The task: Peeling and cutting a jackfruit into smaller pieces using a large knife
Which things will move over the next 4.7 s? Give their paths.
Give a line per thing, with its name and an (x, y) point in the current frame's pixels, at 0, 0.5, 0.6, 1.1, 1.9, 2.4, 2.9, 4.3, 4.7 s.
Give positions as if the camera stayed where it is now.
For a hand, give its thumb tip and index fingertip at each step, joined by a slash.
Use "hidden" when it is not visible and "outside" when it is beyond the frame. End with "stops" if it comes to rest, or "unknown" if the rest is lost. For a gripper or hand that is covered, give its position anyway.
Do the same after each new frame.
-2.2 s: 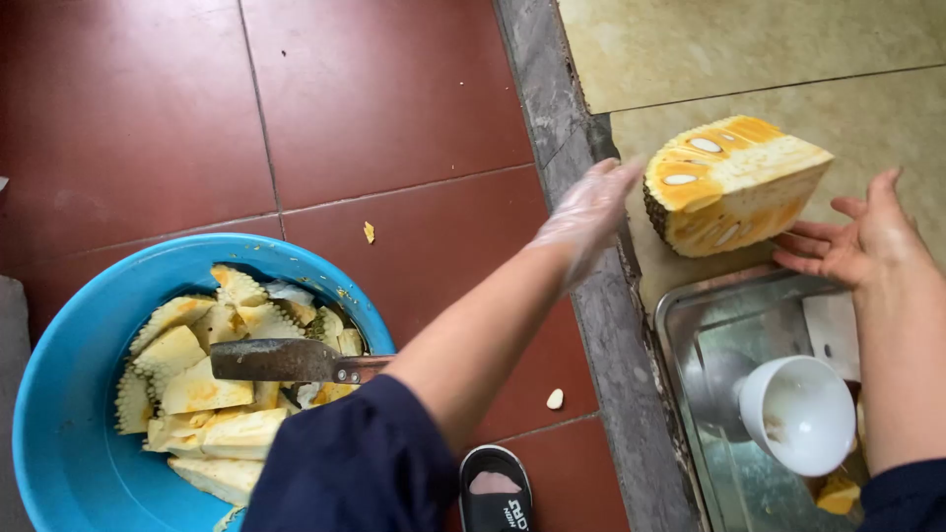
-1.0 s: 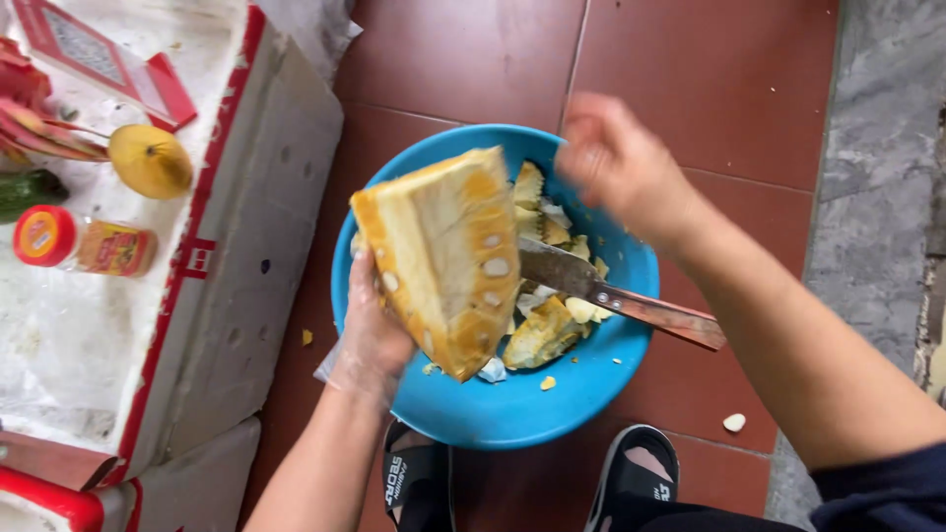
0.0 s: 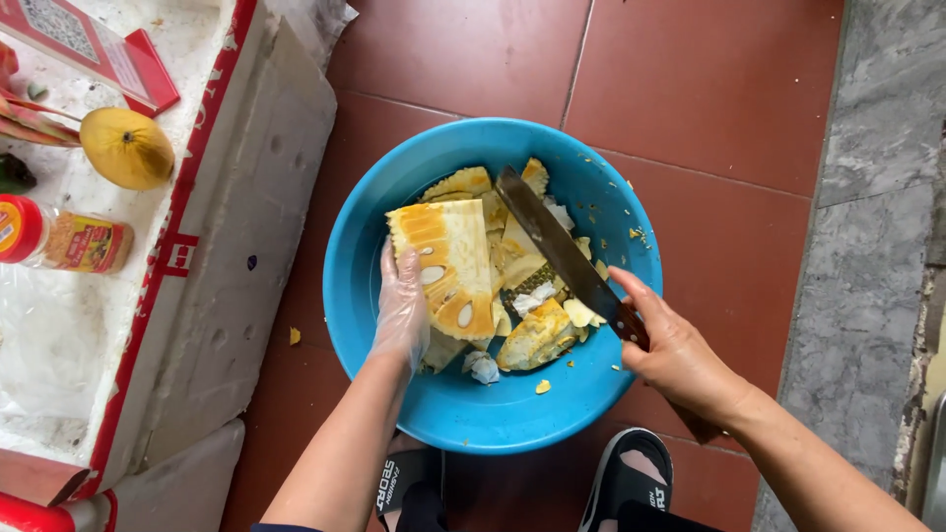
jackfruit wedge: (445, 266) (470, 261) (473, 262) (482, 259) (485, 259) (485, 259) (484, 260) (487, 257) (477, 255)
large knife with wooden handle: (613, 310) (626, 303) (628, 304) (559, 310) (549, 310) (540, 299) (546, 341) (589, 405) (591, 410)
left hand: (423, 236)/(404, 226) (457, 205)/(435, 188) (462, 207)/(441, 194) (465, 205)/(445, 193) (463, 205)/(444, 196) (469, 206)/(450, 200) (466, 202)/(451, 199) (483, 192)/(469, 187) (474, 185)/(466, 186)
right hand: (624, 351)/(608, 271) (618, 327)/(611, 248) (611, 308)/(600, 236) (544, 318)/(544, 247) (538, 321)/(534, 253) (526, 309)/(516, 241) (530, 354)/(525, 274) (591, 418)/(552, 335) (589, 424)/(559, 336)

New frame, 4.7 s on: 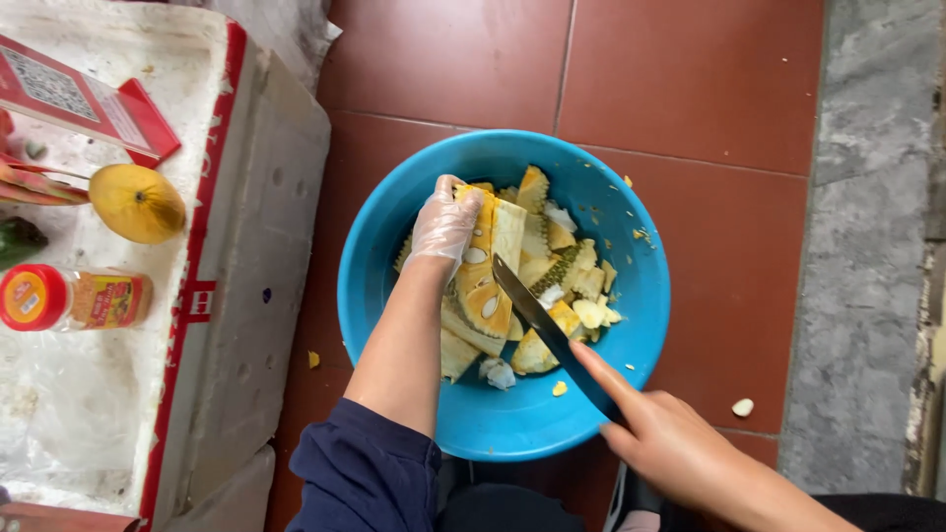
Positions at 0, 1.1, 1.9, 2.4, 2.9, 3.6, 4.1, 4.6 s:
jackfruit wedge: (483, 262) (469, 242) (476, 240) (494, 250) (502, 249) (501, 249) (496, 245) (482, 242)
large knife with wooden handle: (609, 406) (574, 383) (582, 386) (588, 377) (580, 351) (619, 375) (610, 372) (622, 404)
left hand: (473, 192)/(465, 193) (458, 165)/(456, 173) (458, 157)/(452, 175) (471, 177)/(466, 190) (480, 183)/(471, 188) (484, 182)/(475, 188) (479, 179)/(473, 185) (463, 174)/(460, 180)
right hand: (609, 419)/(571, 335) (602, 428)/(566, 371) (590, 414)/(550, 341) (575, 386)/(568, 301) (574, 362)/(559, 283) (624, 383)/(581, 304) (629, 396)/(574, 326) (645, 435)/(585, 344)

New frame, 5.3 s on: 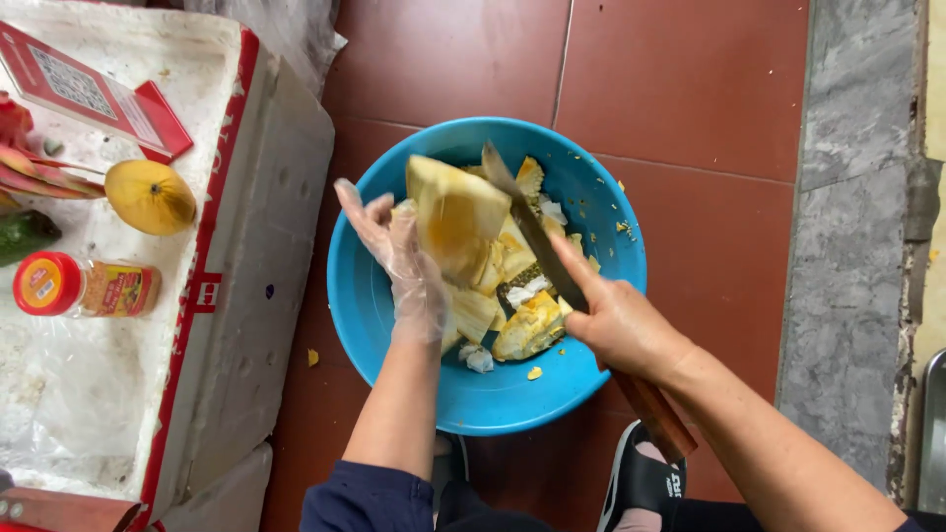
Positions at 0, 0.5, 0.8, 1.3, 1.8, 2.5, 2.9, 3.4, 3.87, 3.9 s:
jackfruit wedge: (454, 219) (450, 242) (450, 241) (443, 226) (468, 240) (457, 274) (461, 290) (476, 244) (467, 246) (467, 246)
large knife with wooden handle: (579, 303) (575, 339) (563, 314) (575, 304) (568, 310) (577, 388) (591, 428) (585, 361) (539, 317) (538, 317)
left hand: (408, 209)/(333, 195) (453, 278)/(393, 220) (448, 234)/(407, 226) (456, 231)/(400, 208) (471, 223)/(435, 235) (427, 240)/(410, 213) (431, 297)/(397, 254) (445, 237)/(421, 195) (447, 233)/(414, 204) (447, 233)/(415, 205)
right hand: (572, 325)/(546, 231) (566, 351)/(556, 268) (557, 331)/(530, 251) (564, 317)/(554, 227) (554, 325)/(545, 236) (571, 401)/(554, 317) (578, 438)/(576, 354) (574, 367)/(573, 290) (530, 337)/(512, 251) (528, 338)/(510, 250)

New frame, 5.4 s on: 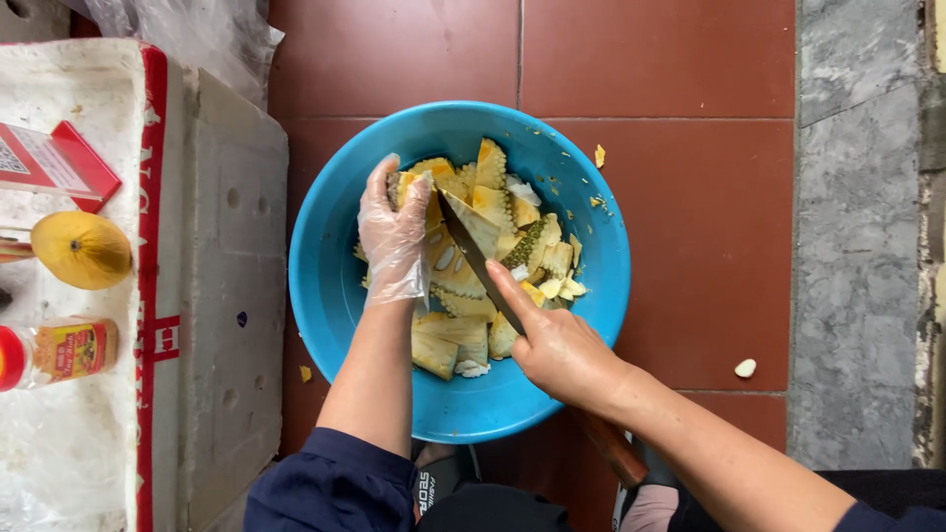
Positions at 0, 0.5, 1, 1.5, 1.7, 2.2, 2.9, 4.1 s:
jackfruit wedge: (448, 236) (443, 227) (435, 219) (437, 217) (437, 216) (439, 222) (418, 240) (436, 240)
large knife with wooden handle: (532, 334) (546, 339) (542, 337) (529, 325) (538, 318) (550, 325) (549, 320) (550, 350)
left hand: (424, 175)/(394, 155) (435, 158)/(411, 139) (421, 142)/(407, 134) (411, 137)/(391, 129) (411, 137)/(390, 129) (422, 138)/(403, 130) (361, 171)/(328, 151) (397, 218)/(386, 227)
right hand: (528, 341)/(492, 262) (550, 345)/(516, 265) (554, 357)/(518, 284) (541, 354)/(503, 283) (554, 344)/(508, 281) (572, 358)/(523, 295) (551, 335)/(514, 264) (568, 368)/(521, 304)

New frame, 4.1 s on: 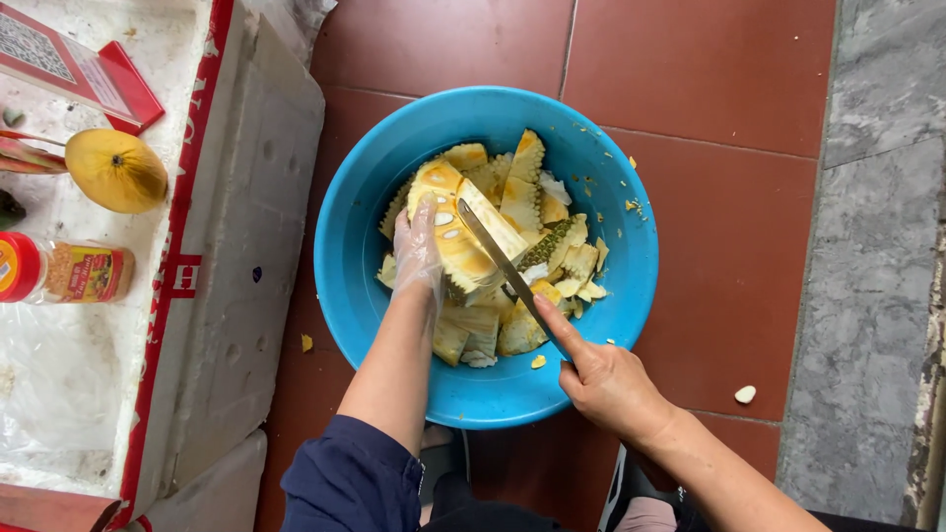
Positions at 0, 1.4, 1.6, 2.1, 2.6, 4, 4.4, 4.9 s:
jackfruit wedge: (458, 226) (462, 227) (463, 226) (476, 231) (524, 237) (539, 241) (534, 237) (515, 241)
large knife with wooden handle: (562, 347) (533, 333) (543, 327) (538, 336) (590, 352) (597, 353) (590, 358) (586, 368)
left hand: (426, 196)/(408, 207) (438, 193)/(434, 199) (436, 192)/(432, 198) (452, 196)/(429, 184) (516, 203)/(494, 172) (513, 207)/(517, 184) (515, 204)/(518, 180) (498, 203)/(492, 180)
right hand: (577, 368)/(538, 298) (536, 358)/(505, 291) (549, 352)/(519, 278) (541, 367)/(513, 298) (594, 382)/(572, 303) (591, 379)/(574, 303) (595, 396)/(576, 314) (599, 411)/(575, 329)

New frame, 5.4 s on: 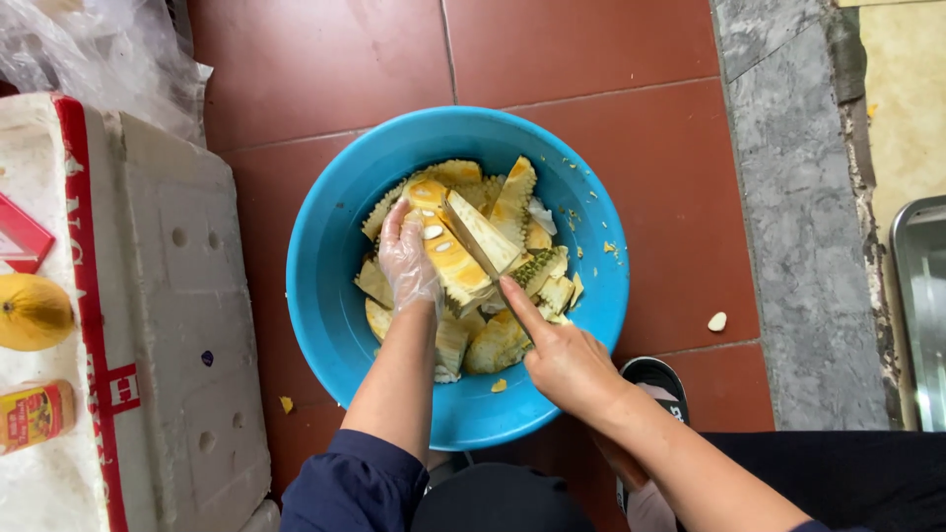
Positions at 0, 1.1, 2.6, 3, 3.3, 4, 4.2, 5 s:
jackfruit wedge: (454, 244) (449, 249) (451, 275) (452, 277) (444, 278) (401, 286) (405, 286) (416, 305)
large knife with wooden handle: (529, 325) (556, 345) (537, 366) (541, 371) (520, 336) (552, 350) (555, 351) (549, 380)
left hand: (416, 216)/(406, 196) (418, 187)/(395, 184) (413, 233)/(392, 226) (419, 240)/(398, 231) (423, 241)/(403, 232) (335, 254)/(330, 237) (370, 248)/(329, 227) (354, 312)/(349, 280)
right hand: (542, 353)/(503, 278) (582, 371)/(528, 314) (542, 383)/(500, 299) (546, 380)/(500, 304) (530, 341)/(480, 279) (566, 377)/(519, 308) (565, 375)/(525, 304) (552, 390)/(514, 309)

